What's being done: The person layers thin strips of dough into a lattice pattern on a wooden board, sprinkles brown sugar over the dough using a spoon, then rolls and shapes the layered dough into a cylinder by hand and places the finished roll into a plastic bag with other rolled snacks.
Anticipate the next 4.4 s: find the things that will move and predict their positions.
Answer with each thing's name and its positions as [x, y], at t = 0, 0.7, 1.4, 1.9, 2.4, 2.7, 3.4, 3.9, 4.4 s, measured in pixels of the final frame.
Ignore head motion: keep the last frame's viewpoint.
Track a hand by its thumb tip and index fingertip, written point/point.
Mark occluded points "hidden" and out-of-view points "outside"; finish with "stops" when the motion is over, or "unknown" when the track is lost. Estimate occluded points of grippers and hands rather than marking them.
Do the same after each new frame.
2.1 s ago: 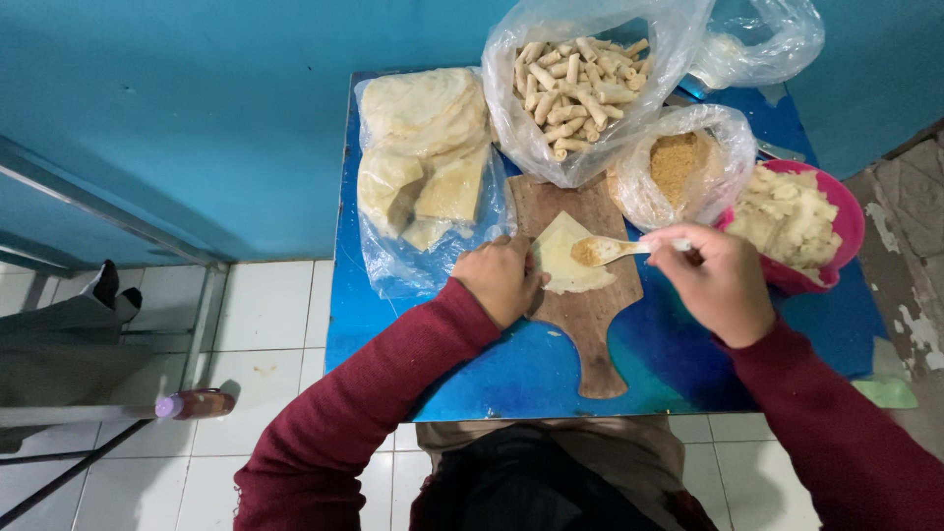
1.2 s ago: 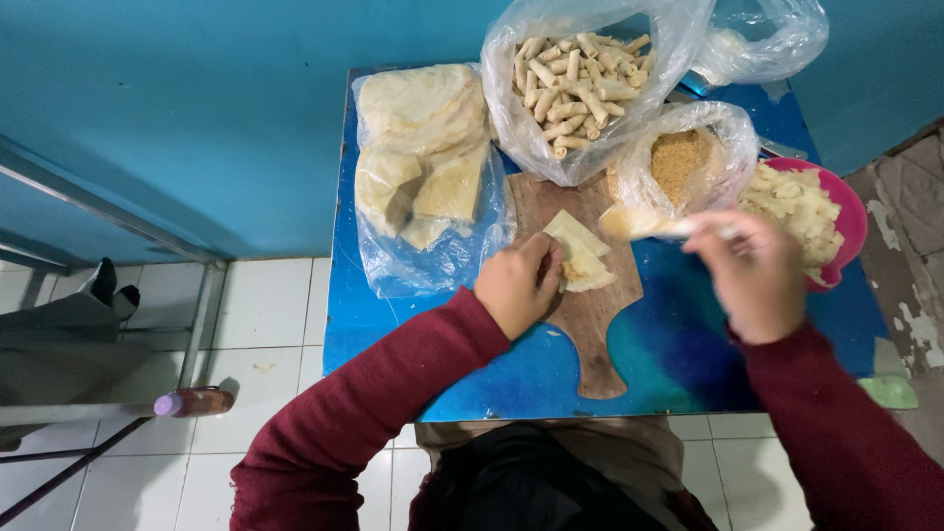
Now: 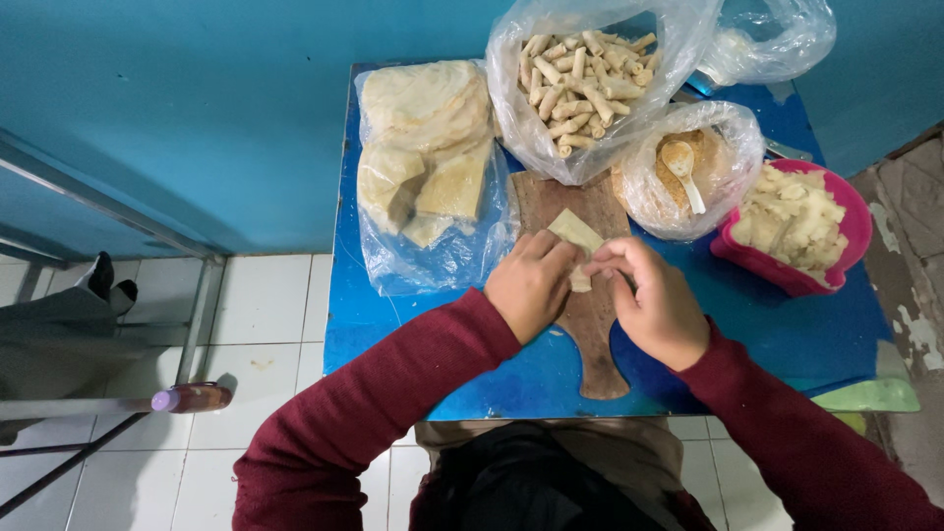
thin dough wrapper: [580, 270] [580, 265] [577, 264] [578, 253] [577, 247] [575, 246] [575, 229] [586, 215] [604, 263]
left hand: [566, 276]/[575, 260] [572, 268]/[566, 261] [567, 268]/[566, 255] [564, 255]/[568, 248] [565, 252]/[561, 244] [566, 253]/[559, 243] [556, 248]/[547, 228] [563, 244]/[553, 221] [592, 269]/[590, 257]
right hand: [608, 274]/[602, 255] [599, 269]/[598, 262] [586, 265]/[583, 261] [589, 252]/[590, 246] [586, 247]/[588, 244] [582, 249]/[585, 244] [571, 239]/[572, 226] [581, 204]/[571, 207] [636, 260]/[630, 248]

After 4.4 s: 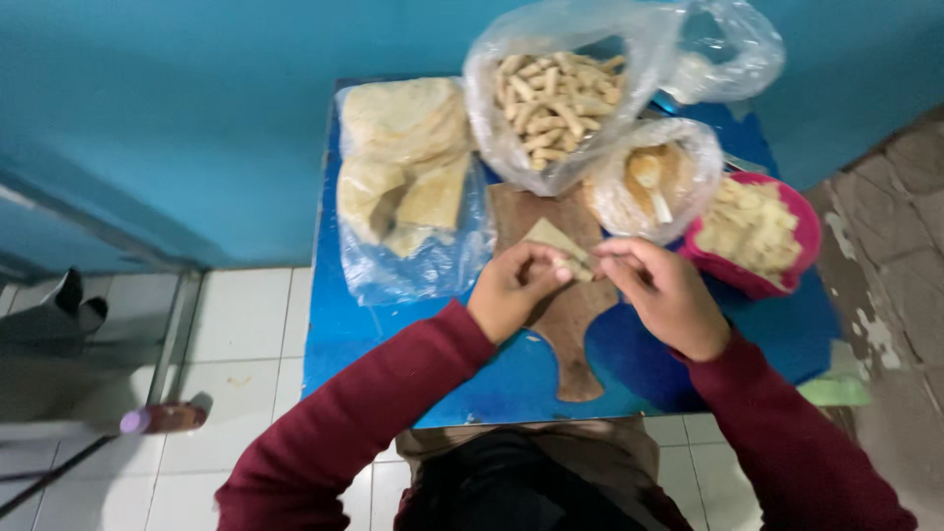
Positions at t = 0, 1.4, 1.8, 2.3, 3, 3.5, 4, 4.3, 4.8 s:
thin dough wrapper: [578, 268] [634, 365] [627, 359] stops
left hand: [567, 275]/[565, 263] [621, 370]/[628, 337] [613, 360]/[620, 334] [610, 360]/[613, 336] stops
right hand: [608, 266]/[602, 254] [730, 276]/[744, 262] [687, 375]/[651, 352] [694, 374]/[638, 359] [699, 381]/[649, 377] [686, 371]/[650, 364] [706, 380]/[647, 373] [702, 376]/[648, 375] [690, 366]/[651, 355]

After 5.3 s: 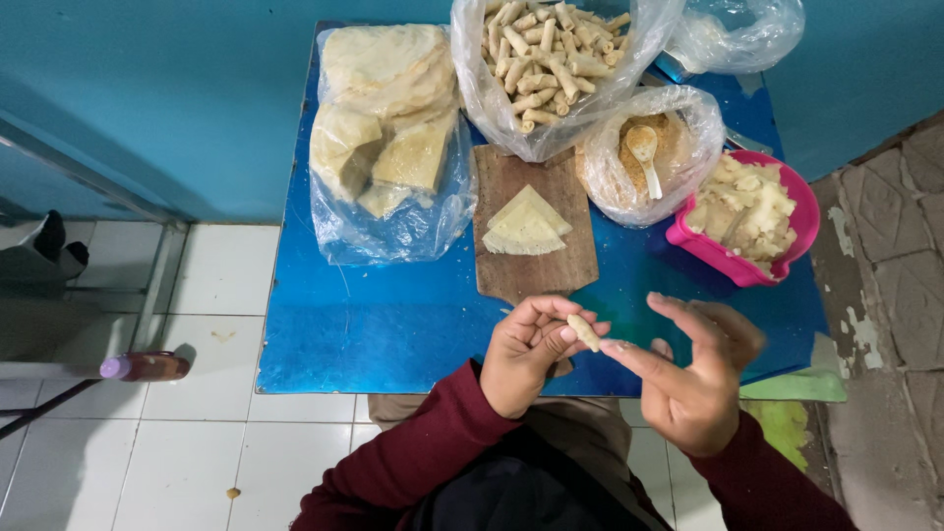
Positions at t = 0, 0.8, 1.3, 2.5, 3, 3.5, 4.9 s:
white plastic spoon: [647, 159] [647, 159] [634, 155] [666, 127] [568, 197] [557, 192] [631, 150]
left hand: [571, 332]/[576, 312] [525, 57]/outside [497, 240]/[480, 222] [498, 222]/[493, 213] [498, 229]/[494, 210] [494, 226]/[496, 203] [509, 224]/[524, 191]
right hand: [656, 342]/[608, 342] [617, 271]/[608, 250] [634, 185]/[656, 180] [709, 119]/[697, 121] [612, 187]/[598, 191] [583, 201]/[576, 195] [554, 239]/[564, 226]

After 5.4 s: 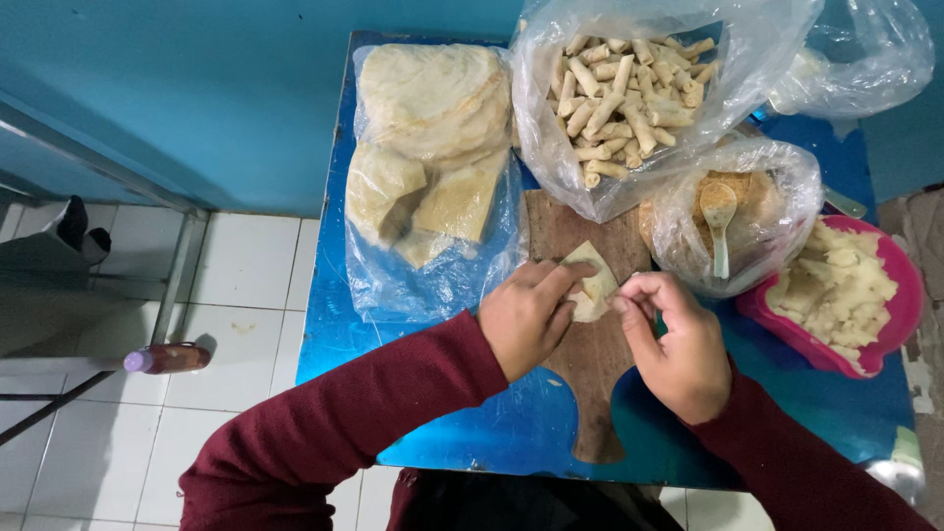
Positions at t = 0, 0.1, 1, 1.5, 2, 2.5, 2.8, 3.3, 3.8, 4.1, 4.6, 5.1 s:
thin dough wrapper: [592, 294] [589, 294] [584, 299] [588, 291] [580, 288] [582, 288] [583, 284] [579, 281] [579, 275] [582, 270] [581, 263] [581, 251]
left hand: [572, 306]/[591, 269] [571, 305]/[593, 272] [578, 319]/[578, 298] [578, 291]/[570, 279] [568, 305]/[573, 281] [569, 300]/[572, 275] [572, 292]/[573, 275] [565, 277]/[567, 268] [571, 287]/[570, 270] [572, 272]/[569, 262] [570, 273]/[569, 260] [568, 279]/[563, 246]
right hand: [617, 305]/[625, 297] [618, 306]/[621, 295] [595, 318]/[597, 304] [595, 293]/[602, 288] [592, 300]/[588, 285] [591, 302]/[594, 279] [592, 299]/[591, 283] [590, 287]/[591, 279] [588, 286]/[592, 275] [595, 276]/[596, 270] [599, 276]/[591, 264] [601, 272]/[591, 246]

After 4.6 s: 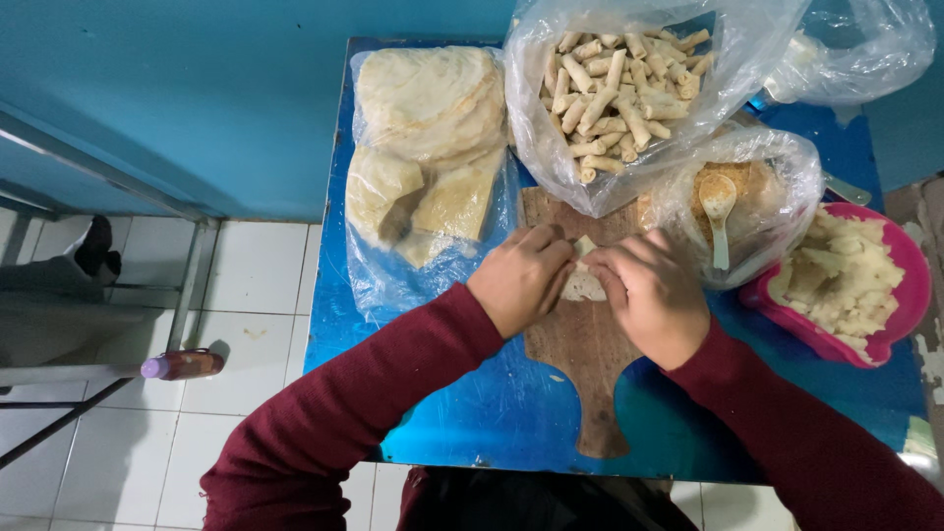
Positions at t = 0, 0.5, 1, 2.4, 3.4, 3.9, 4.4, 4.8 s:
white plastic spoon: [718, 217] [718, 217] [718, 217] [731, 209] [642, 304] [641, 305] [640, 304] [692, 285]
thin dough wrapper: [583, 260] [582, 248] [602, 240] hidden hidden hidden hidden hidden
thin dough wrapper: [583, 282] [583, 282] [583, 282] [601, 316] stops
left hand: [571, 269]/[571, 257] [570, 275]/[563, 243] [562, 275]/[554, 255] [576, 310]/[586, 262] [562, 317]/[580, 262] [560, 316]/[585, 268] stops
right hand: [600, 273]/[592, 261] [602, 268]/[591, 243] [604, 249]/[607, 234] [771, 208]/[754, 200] [689, 315]/[681, 302] [690, 317]/[682, 304] [691, 315]/[683, 304] [763, 302]/[746, 285]

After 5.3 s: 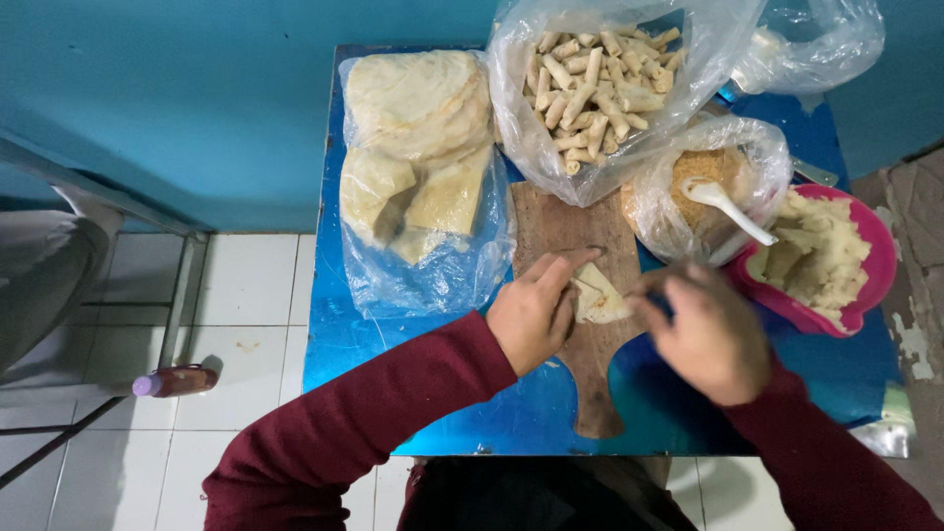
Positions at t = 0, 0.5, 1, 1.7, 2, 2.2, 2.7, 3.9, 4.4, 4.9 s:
thin dough wrapper: [597, 296] [594, 296] [590, 294] [591, 287] [589, 287] [584, 287] [585, 282] [580, 255] [591, 238] [597, 258]
left hand: [574, 292]/[594, 251] [579, 302]/[600, 262] [573, 312]/[588, 294] [586, 296]/[581, 286] [575, 288]/[576, 276] [571, 298]/[576, 281] [569, 278]/[572, 268] [565, 256]/[574, 245] [570, 236]/[579, 224] [678, 212]/[690, 145]
right hand: [633, 303]/[644, 294] [622, 299]/[627, 287] [609, 323]/[605, 299] [602, 304]/[607, 296] [605, 294]/[604, 282] [601, 307]/[597, 292] [598, 282]/[601, 274] [611, 272]/[591, 244] [606, 246]/[605, 231] [594, 266]/[601, 246]

